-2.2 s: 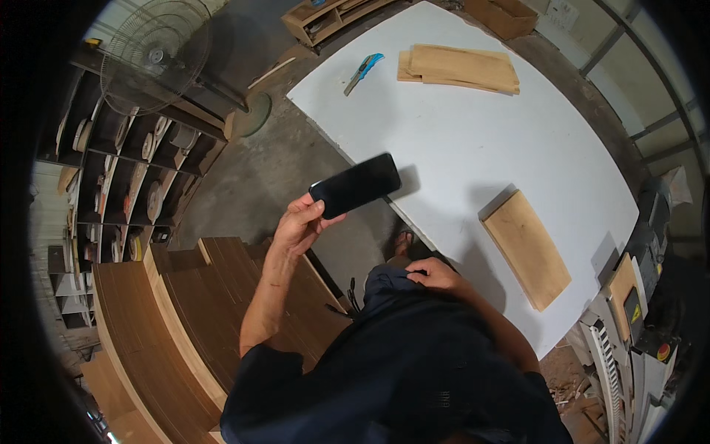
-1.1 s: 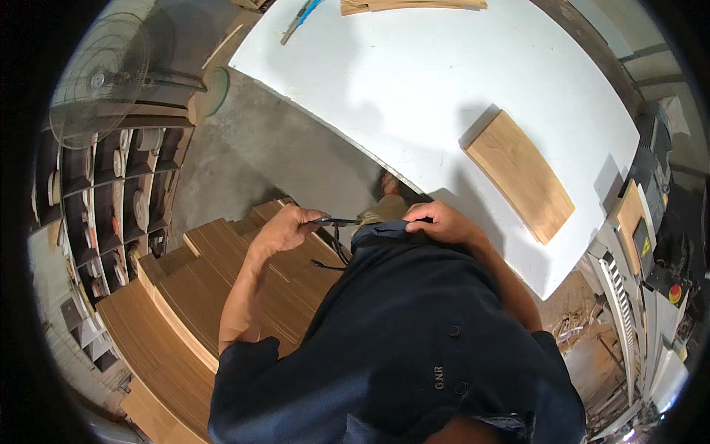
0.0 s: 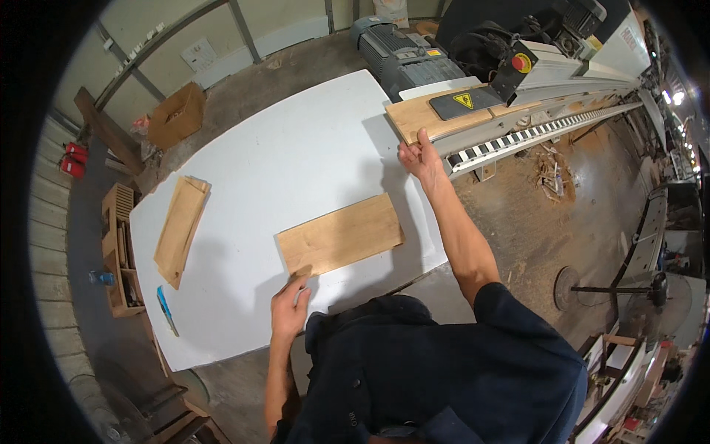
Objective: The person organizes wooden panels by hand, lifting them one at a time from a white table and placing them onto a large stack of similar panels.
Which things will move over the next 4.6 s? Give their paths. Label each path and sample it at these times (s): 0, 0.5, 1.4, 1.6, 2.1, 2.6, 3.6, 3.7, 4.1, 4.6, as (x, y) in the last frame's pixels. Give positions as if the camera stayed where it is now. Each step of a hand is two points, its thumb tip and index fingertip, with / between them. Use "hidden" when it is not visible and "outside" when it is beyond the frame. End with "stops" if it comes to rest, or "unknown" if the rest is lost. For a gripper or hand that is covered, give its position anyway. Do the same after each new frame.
stack of wooden panels: (341, 235) (341, 235) (352, 240) (357, 236) (359, 243) (359, 243) (359, 243) (359, 243) (355, 234) (372, 230)
light wooden panel: (433, 114) (371, 201) (353, 233) (355, 230) (353, 229) hidden hidden hidden hidden hidden
light wooden panel: hidden (439, 117) (439, 117) (439, 117) (446, 120) (363, 220) (351, 228) (348, 228) (354, 232) (355, 227)
light wooden panel: hidden hidden hidden hidden hidden hidden (493, 119) (493, 119) (493, 119) (441, 123)
left hand: (307, 291)/(304, 279) (325, 232)/(314, 222) (321, 246)/(296, 227) (321, 245)/(296, 226) (341, 248)/(322, 227) (315, 245)/(304, 231) (318, 252)/(286, 239) (311, 259)/(285, 251) (311, 248)/(286, 236) (339, 252)/(321, 233)
right hand: (417, 130)/(412, 136) (345, 240)/(343, 240) (376, 190)/(392, 167) (414, 177)/(422, 170) (430, 132)/(425, 135) (339, 265)/(338, 266) (416, 173)/(421, 167) (417, 187)/(418, 185) (410, 205)/(411, 205) (419, 139)/(418, 144)

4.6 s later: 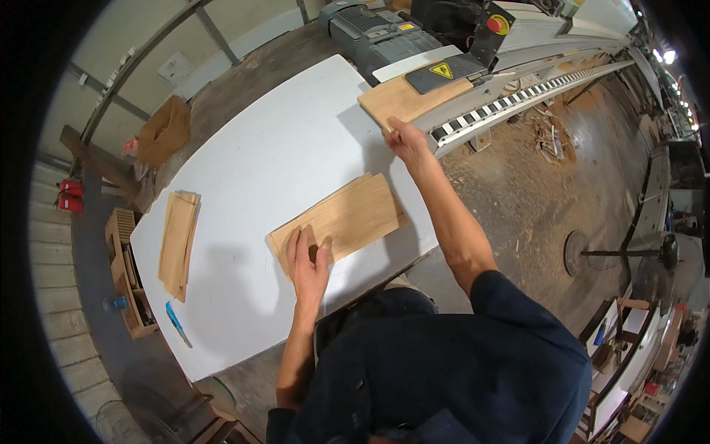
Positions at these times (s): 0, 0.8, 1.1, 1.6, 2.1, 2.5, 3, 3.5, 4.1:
light wooden panel: (408, 98) (350, 222) (343, 227) (343, 221) (336, 224) (327, 232) (332, 233) (332, 232) hidden
light wooden panel: hidden hidden hidden hidden hidden (476, 81) (476, 81) (402, 103) (323, 246)
left hand: (323, 248)/(304, 232) (309, 242)/(289, 225) (312, 242)/(288, 225) (312, 239)/(287, 225) (300, 247)/(268, 238) (287, 254)/(280, 245) (276, 261)/(260, 254) (289, 259)/(276, 247) (289, 259)/(283, 245)
right hand: (390, 118)/(391, 123) (318, 262)/(320, 233) (354, 201)/(370, 165) (399, 203)/(405, 185) (369, 180)/(384, 157) (374, 199)/(376, 196) (411, 121)/(404, 131) (403, 118)/(401, 121) (314, 288)/(313, 292)

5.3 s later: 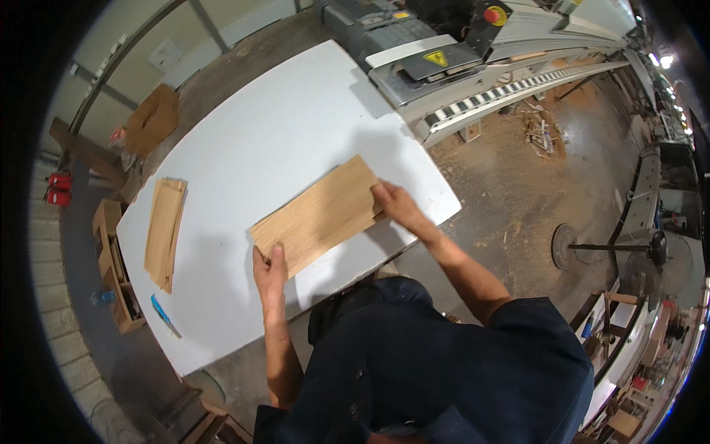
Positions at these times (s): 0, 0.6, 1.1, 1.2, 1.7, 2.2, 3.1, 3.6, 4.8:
stack of wooden panels: (317, 218) (315, 218) (313, 228) (311, 229) (313, 226) (313, 226) (304, 237) (317, 230) (313, 222)
light wooden panel: (317, 215) (316, 217) (313, 228) (311, 229) (313, 226) (313, 226) hidden hidden hidden
light wooden panel: hidden hidden (475, 69) (475, 69) (420, 72) (364, 140) (302, 246) (310, 240) (275, 233)
left hand: (276, 246)/(263, 242) (273, 242)/(272, 238) (263, 256)/(255, 249) (257, 260)/(244, 255) (261, 267)/(239, 260) (283, 244)/(268, 230) (285, 249)/(242, 251) (272, 252)/(266, 252) (280, 273)/(244, 242)
right hand: (375, 185)/(374, 187) (367, 190)/(368, 197) (374, 169)/(371, 170) (389, 136)/(382, 143) (408, 86)/(398, 91) (364, 173)/(361, 172) (310, 210)/(318, 166) (357, 176)/(367, 196) (354, 235)/(361, 166)

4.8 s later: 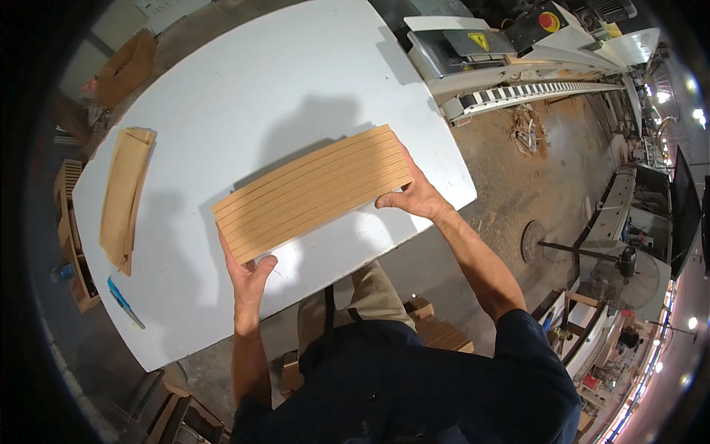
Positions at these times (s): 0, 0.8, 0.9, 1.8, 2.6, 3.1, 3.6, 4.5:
stack of wooden panels: (314, 191) (311, 194) (309, 191) (407, 397) outside outside outside outside
light wooden panel: (322, 214) (364, 194) (403, 204) outside outside outside outside outside
left hand: (274, 256)/(227, 212) (249, 261)/(229, 242) (245, 254)/(228, 229) (434, 373)/(445, 362) outside outside outside outside
right hand: (375, 214)/(388, 132) (375, 217)/(383, 140) (376, 219)/(395, 149) outside outside outside outside outside

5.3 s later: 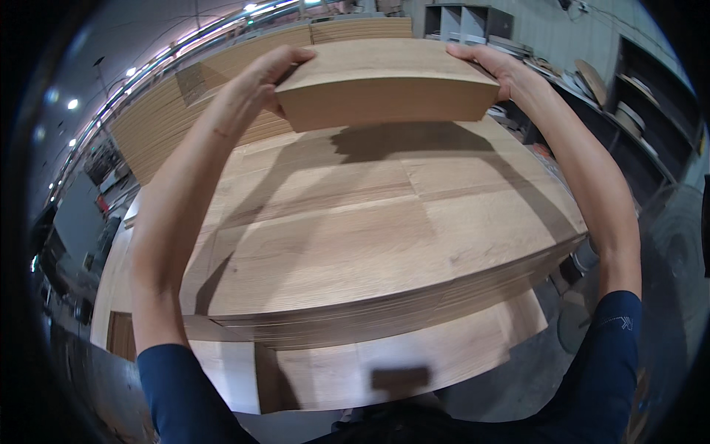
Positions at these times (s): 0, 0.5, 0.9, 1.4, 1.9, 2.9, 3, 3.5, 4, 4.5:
stack of wooden panels: (387, 85) (407, 99) (401, 98) (406, 95) (382, 88) stops
light wooden panel: (387, 61) (405, 84) (399, 84) (402, 79) (377, 73) (380, 72) (376, 75) (381, 70) (376, 72) (375, 72)
left hand: (311, 51)/(316, 70) (350, 77)/(350, 92) (350, 72)/(342, 90) (387, 126)/(377, 127) (369, 120)/(356, 119) (341, 100)/(344, 111) (341, 96)/(345, 109) (344, 89)/(348, 101) (305, 123)/(297, 128) (318, 124)/(295, 129)
right hand: (446, 51)/(442, 68) (446, 72)/(444, 87) (444, 70)/(444, 87) (461, 127)/(461, 103) (437, 114)/(442, 99) (444, 66)/(429, 77) (440, 67)/(427, 77) (440, 64)/(432, 74) (434, 106)/(431, 93) (432, 108)/(432, 97)

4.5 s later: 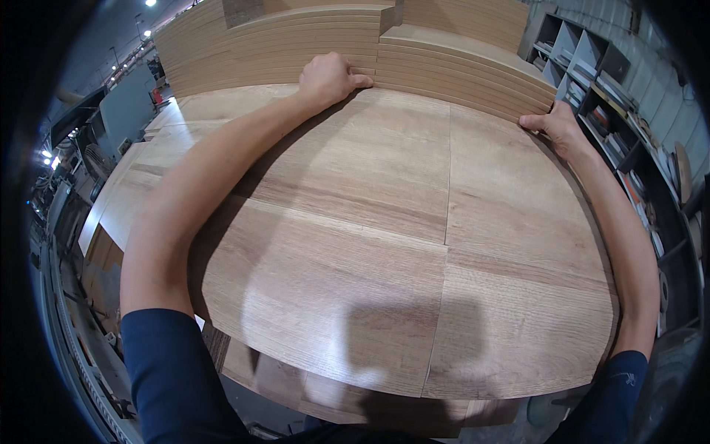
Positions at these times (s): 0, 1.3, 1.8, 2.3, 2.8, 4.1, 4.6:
stack of wooden panels: (466, 73) (468, 70) (465, 68) (494, 70) (489, 73) stops
light wooden panel: (466, 48) (468, 47) (468, 47) (499, 52) (494, 57) stops
left hand: (374, 84)/(347, 81) (378, 78)/(346, 83) (373, 78)/(346, 87) (410, 50)/(400, 48) (421, 66)/(413, 58) (467, 46)/(441, 55) (450, 82)/(450, 36)
right hand: (520, 118)/(526, 105) (570, 72)/(531, 79) (558, 70)/(534, 83) (544, 80)/(533, 87) (537, 77)/(535, 79) (534, 46)/(522, 62) (561, 62)/(532, 84)

